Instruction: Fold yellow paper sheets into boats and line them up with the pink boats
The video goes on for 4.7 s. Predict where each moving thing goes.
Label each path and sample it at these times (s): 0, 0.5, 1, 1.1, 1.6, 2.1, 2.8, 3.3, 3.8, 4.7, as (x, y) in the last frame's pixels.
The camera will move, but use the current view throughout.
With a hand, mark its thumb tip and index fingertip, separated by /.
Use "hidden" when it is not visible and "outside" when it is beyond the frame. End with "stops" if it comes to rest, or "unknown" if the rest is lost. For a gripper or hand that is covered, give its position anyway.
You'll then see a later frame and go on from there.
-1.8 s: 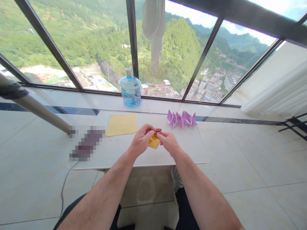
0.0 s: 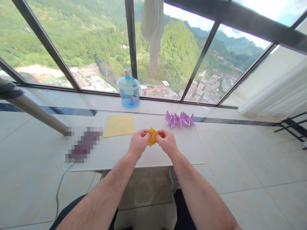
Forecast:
yellow paper boat: (153, 136) (156, 137) (156, 137) (156, 137) (153, 134) (143, 130) (144, 133) (143, 134) (143, 134) (144, 137)
left hand: (154, 133)/(153, 132) (155, 134)/(155, 131) (155, 140)/(157, 131) (154, 141)/(158, 131) (155, 135)/(158, 137) (149, 128)/(148, 127) (147, 128)/(145, 127) stops
right hand: (156, 137)/(155, 135) (156, 139)/(156, 138) (157, 138)/(158, 139) (158, 138)/(158, 139) (156, 137)/(156, 135) (149, 141)/(147, 132) (148, 138)/(148, 139) (148, 139)/(148, 140) (147, 139)/(148, 141) (150, 139)/(151, 143)

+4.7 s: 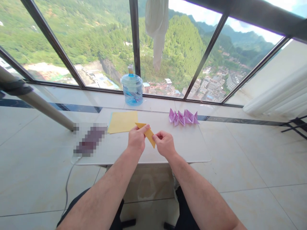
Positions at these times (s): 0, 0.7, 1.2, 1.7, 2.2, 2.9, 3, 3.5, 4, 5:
yellow paper boat: (148, 134) (150, 133) (153, 132) (154, 132) (155, 128) (165, 118) (164, 118) (165, 116) (169, 110) (169, 109)
left hand: (151, 125)/(147, 126) (153, 127)/(150, 128) (154, 127)/(154, 124) (155, 128)/(155, 128) (156, 129)/(153, 127) (156, 130)/(162, 122) (158, 131)/(162, 124) (163, 128)/(164, 128) (166, 121)/(167, 123) (173, 125)/(174, 123)
right hand: (153, 136)/(154, 140) (154, 135)/(155, 139) (156, 133)/(156, 137) (156, 134)/(159, 138) (155, 135)/(159, 134) (164, 131)/(162, 128) (167, 130)/(165, 126) (170, 124)/(170, 123) (172, 122)/(173, 122) (176, 126)/(177, 124)

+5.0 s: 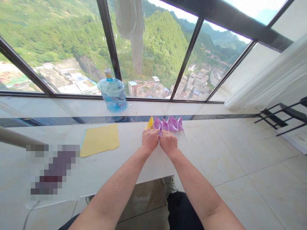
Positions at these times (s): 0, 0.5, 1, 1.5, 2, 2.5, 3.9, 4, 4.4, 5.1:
left hand: (158, 135)/(159, 133) (157, 134)/(158, 137) (157, 132)/(157, 136) (157, 133)/(157, 135) (158, 134)/(158, 134) (163, 133)/(163, 134) (163, 133)/(163, 134) (159, 133)/(160, 133) (143, 133)/(142, 131) (157, 135)/(157, 134)
right hand: (161, 136)/(162, 133) (161, 135)/(161, 136) (160, 135)/(160, 136) (163, 132)/(163, 134) (167, 134)/(167, 132) (165, 135)/(166, 133) (168, 134)/(170, 132) (168, 135)/(169, 135) (161, 142)/(161, 144) (160, 139)/(159, 132)

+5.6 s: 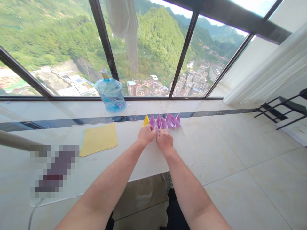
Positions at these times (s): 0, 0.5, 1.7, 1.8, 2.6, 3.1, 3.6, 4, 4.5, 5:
pink paper boat: (164, 123) (164, 123) (161, 124) (161, 124) (157, 126) (141, 141) (137, 141) (140, 145) (143, 148) (144, 148)
left hand: (154, 130)/(153, 130) (152, 130)/(152, 130) (157, 133)/(159, 128) (158, 132)/(158, 129) (150, 122)/(147, 119) (130, 140)/(130, 140) (130, 140)/(129, 136) (136, 142)/(136, 139) (138, 148)/(138, 139) (140, 148)/(138, 140)
right hand: (159, 134)/(158, 132) (160, 133)/(160, 131) (162, 135)/(162, 126) (160, 134)/(161, 125) (165, 132)/(162, 135) (152, 143)/(149, 146) (146, 147)/(145, 149) (145, 147)/(142, 145) (146, 148)/(141, 147) (148, 143)/(146, 144)

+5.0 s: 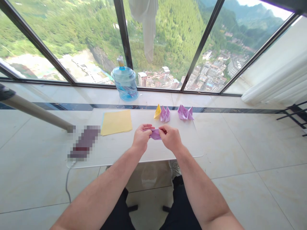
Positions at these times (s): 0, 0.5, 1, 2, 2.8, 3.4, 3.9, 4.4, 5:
left hand: (152, 133)/(151, 126) (153, 135)/(153, 127) (156, 130)/(154, 127) (161, 133)/(160, 127) (160, 133)/(161, 131) (159, 133)/(160, 130) (158, 131)/(160, 128) (155, 129)/(158, 126) (156, 132)/(156, 129)

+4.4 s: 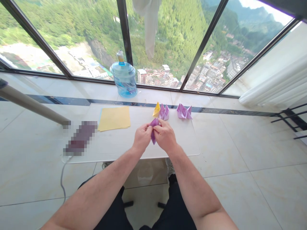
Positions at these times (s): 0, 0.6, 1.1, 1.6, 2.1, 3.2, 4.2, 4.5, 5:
pink paper boat: (154, 131) (153, 135) (154, 135) (157, 137) (160, 138) (159, 141) (156, 138) (154, 134) (154, 133)
right hand: (154, 129)/(152, 132) (155, 131)/(154, 126) (157, 131)/(153, 129) (155, 129)/(155, 128) (155, 128)/(156, 127) (156, 130)/(157, 129) (155, 132)/(155, 132) stops

